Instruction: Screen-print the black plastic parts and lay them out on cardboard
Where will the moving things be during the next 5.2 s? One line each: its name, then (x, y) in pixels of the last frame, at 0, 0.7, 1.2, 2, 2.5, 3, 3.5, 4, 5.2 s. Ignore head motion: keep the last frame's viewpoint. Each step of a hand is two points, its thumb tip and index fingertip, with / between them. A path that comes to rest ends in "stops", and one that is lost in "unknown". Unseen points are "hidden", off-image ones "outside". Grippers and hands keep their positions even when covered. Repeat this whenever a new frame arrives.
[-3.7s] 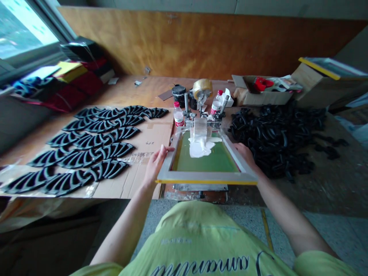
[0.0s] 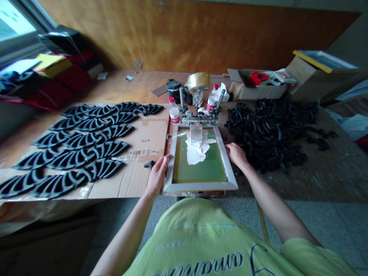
screen-printing frame with green mesh: (200, 159) (197, 157) (198, 156) (202, 108) (202, 108) (202, 108) (201, 145) (197, 157) (205, 128)
small ink-covered squeegee: (196, 134) (199, 156) (193, 143) hidden hidden hidden (197, 121) (192, 146) (196, 112)
black plastic handle part: hidden hidden hidden (193, 157) (174, 162) (145, 171) stops
black plastic handle part: hidden hidden hidden hidden (234, 151) (199, 158) hidden hidden (136, 176)
left hand: (167, 159)/(171, 156) (176, 166)/(174, 162) (175, 165)/(172, 159) (190, 161)/(194, 166) unknown

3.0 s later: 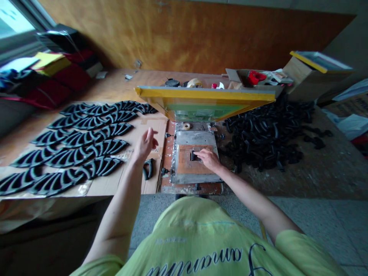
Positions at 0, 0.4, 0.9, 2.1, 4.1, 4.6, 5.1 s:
screen-printing frame with green mesh: (201, 106) (198, 141) (195, 154) (204, 125) (198, 153) (196, 154) (196, 155)
small ink-covered squeegee: hidden (195, 118) (190, 143) (193, 109) (193, 109) (193, 151) (194, 159)
black plastic handle part: (197, 156) hidden hidden (135, 171) stops
left hand: (151, 121)/(159, 126) (154, 134)/(166, 136) (174, 162)/(172, 157) (154, 118)/(165, 120) (159, 146)/(168, 146) (173, 163)/(171, 158) (173, 162)/(173, 160)
right hand: (199, 155)/(195, 154) (214, 148)/(210, 147) (196, 149)/(194, 148) (222, 126)/(222, 128) unknown

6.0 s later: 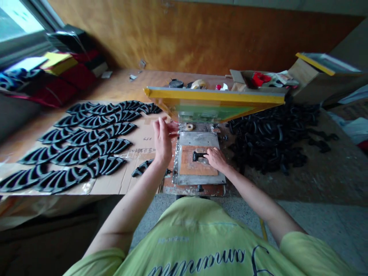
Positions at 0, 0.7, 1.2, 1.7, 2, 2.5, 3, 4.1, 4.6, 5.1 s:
screen-printing frame with green mesh: (208, 106) (208, 106) (208, 106) (203, 153) (199, 156) (199, 156) (200, 157) (213, 108) stops
small ink-covered squeegee: hidden hidden hidden (199, 127) (197, 141) (202, 152) (198, 135) hidden hidden hidden
black plastic handle part: (200, 156) (132, 184) (135, 178) (135, 178) (135, 178) (135, 178) (135, 178) (135, 178) (135, 178) (131, 176)
black plastic handle part: hidden (238, 154) (205, 156) hidden hidden hidden hidden (138, 182) (130, 183) (129, 185)
black plastic handle part: hidden hidden hidden hidden hidden hidden hidden hidden (230, 143) (198, 156)
left hand: (165, 122)/(175, 124) (137, 177)/(140, 185) (149, 143)/(153, 148) (161, 146)/(171, 146) (177, 164)/(173, 157) (176, 163)/(174, 159) (176, 160)/(172, 153) (146, 173)/(148, 178) (138, 180)/(138, 187) (158, 172)/(147, 171)
right hand: (204, 156)/(206, 156) (237, 155)/(234, 157) (209, 155)/(204, 152) (223, 144)/(221, 142) (199, 143)/(198, 135) (205, 156)/(201, 158) (199, 136)/(197, 122) (226, 148)/(227, 151) (229, 146)/(231, 142) (201, 156)/(196, 155)

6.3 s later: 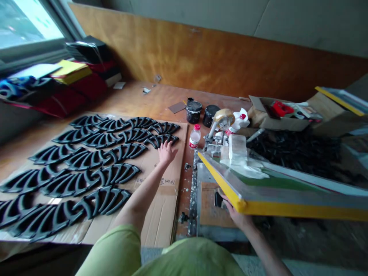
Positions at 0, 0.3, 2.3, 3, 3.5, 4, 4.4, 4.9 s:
screen-printing frame with green mesh: (273, 180) (274, 176) (279, 205) (268, 170) (268, 170) (259, 235) (230, 206) (226, 202)
small ink-covered squeegee: (237, 148) (237, 148) (237, 148) (237, 148) (237, 148) (237, 148) (228, 194) (240, 231)
black plastic handle part: (221, 200) hidden (227, 202) (189, 202) (172, 207) stops
left hand: (178, 149)/(173, 142) (193, 154)/(195, 151) (203, 173)/(208, 172) (198, 201)/(197, 209) (185, 180)/(182, 181) (201, 207)/(202, 199) (198, 208)/(193, 196) (198, 208)/(194, 199)
right hand: (226, 200)/(219, 194) (214, 216)/(210, 196) (244, 185)/(244, 184) (260, 206)/(249, 199) (241, 202)/(233, 195) unknown

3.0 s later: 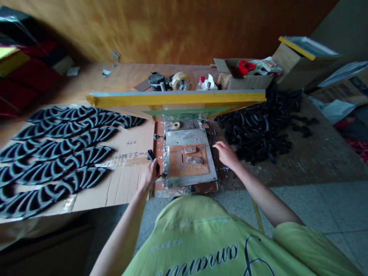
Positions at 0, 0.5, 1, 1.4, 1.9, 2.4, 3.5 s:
screen-printing frame with green mesh: (179, 105) (179, 105) (183, 157) (185, 155) (184, 154) (184, 155) (186, 156)
small ink-covered squeegee: (181, 103) (181, 103) (181, 103) (180, 144) (180, 163) (180, 160) (176, 144)
black plastic handle part: (153, 161) (139, 167) stops
left hand: (162, 158)/(164, 167) (142, 141)/(146, 146) (149, 154)/(158, 153) (165, 165)/(163, 159) (164, 165)/(164, 161) stops
right hand: (219, 154)/(210, 151) (202, 154)/(197, 151) unknown

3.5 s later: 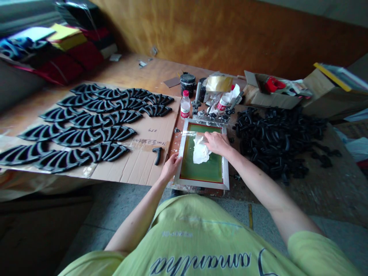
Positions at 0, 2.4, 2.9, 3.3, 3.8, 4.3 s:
screen-printing frame with green mesh: (202, 155) (232, 106) (232, 106) (222, 131) (202, 155) (203, 155)
small ink-covered squeegee: (202, 140) hidden hidden (217, 110) (203, 141) (204, 154)
black plastic handle part: hidden (243, 166) (210, 154) (205, 154) hidden hidden
left hand: (181, 157)/(181, 155) (150, 148)/(155, 157) (157, 131)/(159, 142) (169, 110)/(183, 117) (183, 157)/(180, 152) (182, 156)/(180, 153)
right hand: (204, 143)/(205, 138) (240, 166)/(244, 164) (214, 157)/(208, 152) (216, 156)/(210, 152) (205, 144)/(205, 140) (208, 157)/(205, 157)

